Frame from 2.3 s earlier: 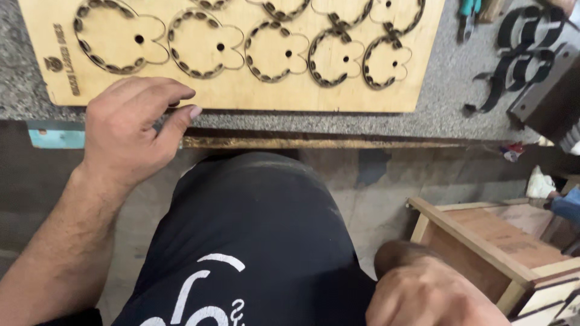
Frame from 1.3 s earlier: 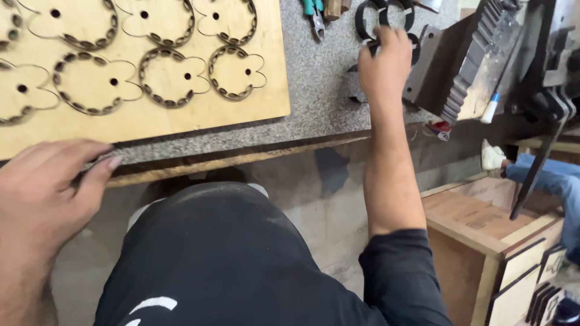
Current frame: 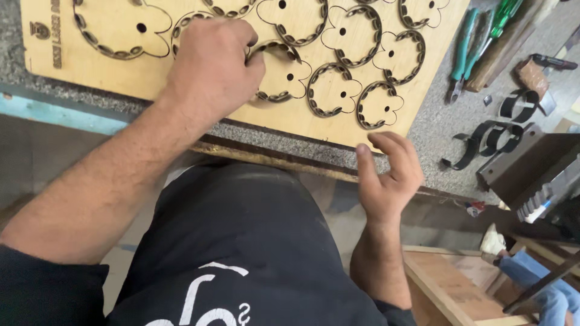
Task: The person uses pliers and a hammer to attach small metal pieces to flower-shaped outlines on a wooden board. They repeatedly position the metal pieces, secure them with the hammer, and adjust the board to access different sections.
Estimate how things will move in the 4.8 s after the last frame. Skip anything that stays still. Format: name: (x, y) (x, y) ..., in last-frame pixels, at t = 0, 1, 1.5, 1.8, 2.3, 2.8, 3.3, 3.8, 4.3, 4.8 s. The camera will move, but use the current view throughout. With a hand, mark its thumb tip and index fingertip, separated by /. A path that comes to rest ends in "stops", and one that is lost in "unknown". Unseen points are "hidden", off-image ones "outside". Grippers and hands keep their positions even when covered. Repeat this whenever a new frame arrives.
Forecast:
curved dark metal strip: (261, 49) (251, 44) (245, 51) (243, 49) (243, 48) (257, 40) (260, 39) (273, 46) (270, 49) (268, 48)
wooden block with dark brown sides: hidden outside outside outside outside outside outside outside outside (429, 116)
left hand: (255, 55)/(250, 47) (242, 51)/(239, 32) (238, 69)/(235, 64) (239, 63)/(235, 58) (244, 67)/(229, 40) (248, 55)/(247, 51) (251, 54)/(247, 57) (265, 56)/(261, 40) (265, 59)/(260, 53) (266, 57)/(257, 54)
right hand: (363, 144)/(373, 136) (328, 63)/(336, 47) (284, 46)/(281, 34) (286, 46)/(281, 33) (304, 57)/(313, 30) (469, 20)/(478, 13) (511, 10)/(517, 3) outside (562, 76)/outside (373, 129)/(453, 108)

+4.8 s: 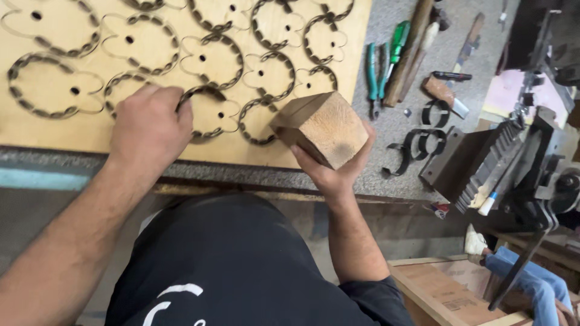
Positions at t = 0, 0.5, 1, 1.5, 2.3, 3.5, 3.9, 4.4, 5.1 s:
curved dark metal strip: (188, 94) (191, 95) (191, 89) (190, 88) (190, 90) (209, 93) (213, 95) (211, 95) (203, 139)
wooden block with dark brown sides: (322, 128) (309, 126) (314, 121) (304, 113) (289, 98) (288, 94) (278, 96) (242, 91) (231, 109)
left hand: (188, 102)/(180, 101) (182, 101)/(178, 109) (183, 101)/(178, 108) (186, 103)/(178, 109) (186, 104)/(183, 91) (191, 104)/(191, 101) (196, 104)/(191, 106) stops
right hand: (297, 147)/(354, 117) (295, 142)/(353, 112) (306, 143)/(339, 113) (302, 141)/(359, 103) (302, 119)/(335, 83) (308, 135)/(365, 79) (289, 136)/(365, 94) (270, 134)/(332, 88) (257, 140)/(306, 99)

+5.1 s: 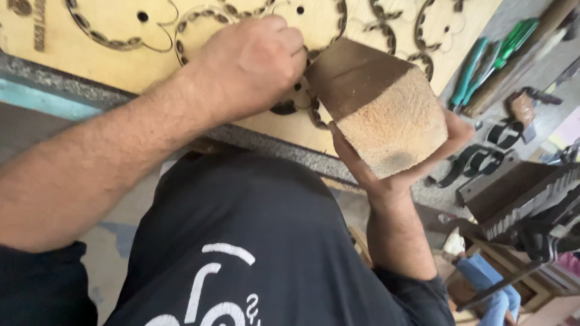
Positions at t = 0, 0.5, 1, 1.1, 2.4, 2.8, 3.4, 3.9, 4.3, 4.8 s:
curved dark metal strip: (285, 108) (294, 52) (291, 60) (291, 57) (275, 48) (268, 52) (264, 56) (266, 70) (286, 82) (270, 90)
wooden block with dark brown sides: (379, 107) (437, 117) (465, 146) (421, 124) (384, 61) (390, 57) (404, 69) (320, 51) (385, 36) (360, 63)
left hand: (284, 69)/(287, 66) (269, 66)/(266, 65) (267, 73)/(264, 70) (268, 72)/(266, 69) (260, 71)/(255, 75) (260, 76)/(252, 81) (262, 71)/(254, 78) (268, 77)/(261, 73) (290, 130)/(273, 103) (296, 132)/(264, 94)
right hand: (343, 130)/(441, 113) (363, 133)/(474, 122) (352, 164)/(342, 137) (326, 150)/(368, 109) (342, 100)/(442, 70) (350, 97)/(453, 60) (339, 120)/(421, 43) (302, 86)/(383, 41) (344, 81)/(503, 17) (332, 98)/(443, 30)

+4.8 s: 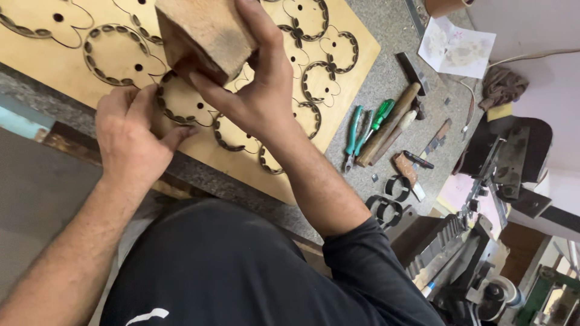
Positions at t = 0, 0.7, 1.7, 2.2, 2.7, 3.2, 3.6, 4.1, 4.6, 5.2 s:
curved dark metal strip: (160, 89) (164, 87) (161, 81) (155, 88) (142, 81) (145, 85) (130, 78) (124, 86) (117, 82) (117, 89)
wooden block with dark brown sides: (207, 36) (236, 37) (254, 34) (193, 39) (185, 26) (210, 18) (242, 21) (186, 36) (213, 14) (160, 27)
left hand: (189, 132)/(152, 89) (199, 124)/(158, 83) (202, 117)/(148, 76) (197, 116)/(149, 76) (202, 109)/(143, 73) (201, 109)/(145, 71) (191, 99)/(132, 62) (188, 101)/(130, 61) (192, 105)/(130, 67) (190, 100)/(129, 64)
right hand: (198, 75)/(249, 9) (227, 75)/outside (205, 62)/outside (170, 72)/outside (193, 67)/(223, 1) (213, 62)/outside (216, 62)/outside (202, 81)/(245, 10) (212, 61)/outside (174, 73)/outside

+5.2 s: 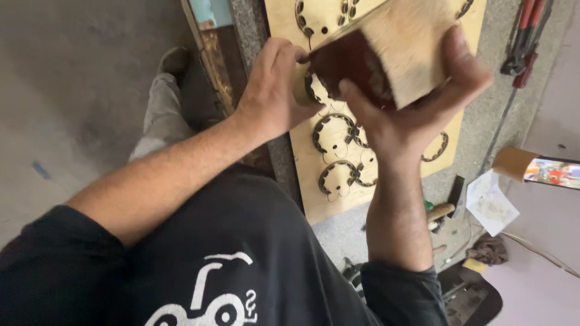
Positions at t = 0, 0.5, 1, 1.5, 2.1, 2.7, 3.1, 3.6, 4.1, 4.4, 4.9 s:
curved dark metal strip: (307, 77) (325, 100) stops
wooden block with dark brown sides: (385, 54) (452, 96) (455, 146) (464, 132) (429, 170) (418, 172) (396, 133) (383, 122) (376, 133) (415, 198) (421, 197)
left hand: (318, 106)/(303, 57) (303, 106)/(306, 69) (291, 85)/(290, 69) (284, 81)/(289, 72) (257, 119)/(281, 95) (264, 110)/(297, 90) (261, 105)/(294, 85) (265, 103)/(296, 87) (263, 101)/(294, 85) (265, 102)/(293, 87) (267, 105)/(295, 89)
right hand: (350, 87)/(458, 55) (412, 116)/(533, 110) (384, 157)/(455, 127) (391, 157)/(438, 130) (399, 183)/(502, 239) (364, 161)/(453, 178) (355, 140)/(429, 167) (351, 123)/(420, 141) (342, 131)/(400, 158) (393, 159)/(420, 186) (369, 141)/(441, 179)

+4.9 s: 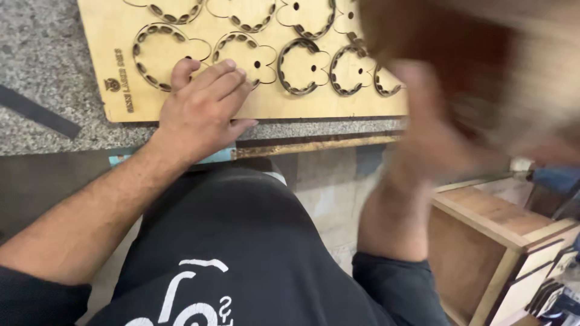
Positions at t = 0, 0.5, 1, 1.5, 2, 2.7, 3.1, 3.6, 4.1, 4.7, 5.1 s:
wooden block with dark brown sides: (471, 63) (486, 58) (368, 46) (392, 97) (447, 108) (492, 77) (427, 45) (449, 45) (402, 55) (431, 94) (455, 78)
left hand: (251, 124)/(249, 89) (249, 122)/(246, 88) (251, 124)/(246, 87) (248, 126)/(247, 88) (251, 124)/(246, 88) (251, 120)/(246, 89) (249, 123)/(248, 87) (250, 121)/(246, 87) (252, 120)/(248, 85) (251, 115)/(245, 80) (238, 101)/(227, 69)
right hand: (350, 62)/(482, 13) (440, 74)/outside (340, 78)/(469, 23) (348, 129)/(451, 118) (388, 130)/(493, 138) (422, 79)/(531, 56) (377, 64)/(535, 54) (374, 67)/(515, 54) (329, 89)/(429, 52) (415, 99)/(493, 79) (444, 78)/(488, 39)

